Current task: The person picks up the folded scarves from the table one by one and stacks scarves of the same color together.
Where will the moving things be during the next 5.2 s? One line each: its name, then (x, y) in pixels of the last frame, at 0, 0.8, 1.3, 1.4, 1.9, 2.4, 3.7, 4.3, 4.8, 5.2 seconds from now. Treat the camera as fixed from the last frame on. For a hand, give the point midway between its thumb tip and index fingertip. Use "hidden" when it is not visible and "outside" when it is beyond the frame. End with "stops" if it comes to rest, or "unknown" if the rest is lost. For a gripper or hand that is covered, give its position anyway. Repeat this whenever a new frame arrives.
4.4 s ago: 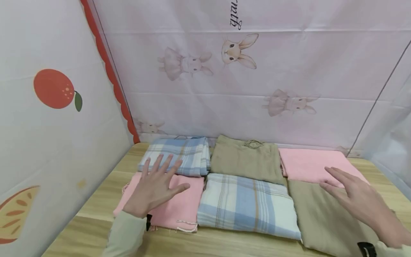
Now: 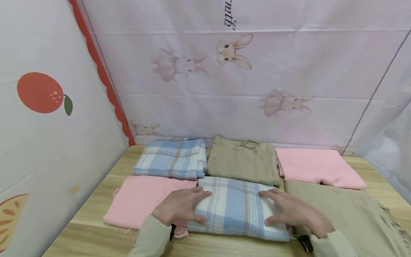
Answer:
left hand: (207, 209) (216, 209) (211, 207) (209, 205) (197, 195) (192, 187) (183, 177) (179, 171) (175, 170) (171, 166)
right hand: (258, 209) (267, 206) (269, 202) (268, 197) (249, 174) (239, 167) (215, 161) (205, 157) (203, 157) (198, 157)

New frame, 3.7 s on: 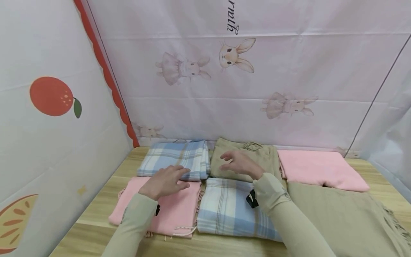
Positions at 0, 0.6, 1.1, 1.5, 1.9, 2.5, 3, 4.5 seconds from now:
left hand: (187, 178) (183, 172) (178, 171) (175, 167) (173, 162) (163, 159) (159, 155) (158, 156)
right hand: (218, 162) (209, 159) (207, 158) (202, 158) (198, 154) (200, 153) (198, 153) (195, 157)

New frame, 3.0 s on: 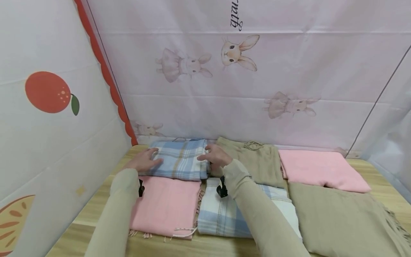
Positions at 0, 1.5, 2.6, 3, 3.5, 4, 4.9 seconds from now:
right hand: (198, 153) (195, 156) (194, 154) (189, 155) (188, 163) stops

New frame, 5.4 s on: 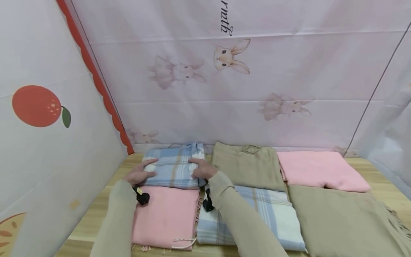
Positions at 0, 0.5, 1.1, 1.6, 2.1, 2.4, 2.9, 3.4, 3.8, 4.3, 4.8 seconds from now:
blue plaid folded scarf: (173, 166) (172, 160) (172, 157) (176, 154) (181, 156) (186, 156) (194, 158) (203, 161) (209, 164) (218, 169) (229, 175)
left hand: (155, 166) (155, 158) (151, 154) (155, 151) (158, 152) (161, 153) (168, 153) (175, 156) (180, 158) (187, 163) (197, 170)
right hand: (187, 168) (189, 160) (189, 157) (195, 154) (201, 155) (206, 156) (217, 159) (226, 162) (233, 166) (242, 169) (254, 175)

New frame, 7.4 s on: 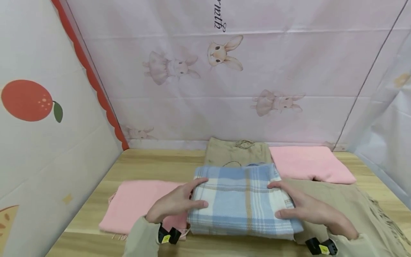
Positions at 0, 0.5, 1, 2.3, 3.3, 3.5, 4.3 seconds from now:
left hand: (206, 189) (207, 191) (208, 190) (185, 185) (233, 180) (249, 179) (312, 199)
right hand: (269, 197) (268, 200) (268, 200) (269, 183) (313, 183) (323, 184) (344, 185)

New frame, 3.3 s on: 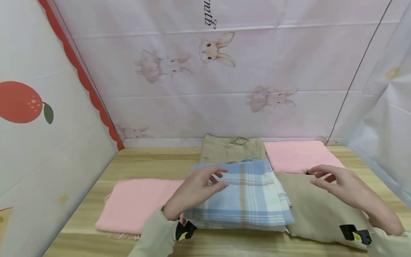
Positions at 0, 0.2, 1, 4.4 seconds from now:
left hand: (226, 176) (241, 175) (303, 192) (295, 179)
right hand: (305, 177) (315, 178) (336, 179) (341, 175)

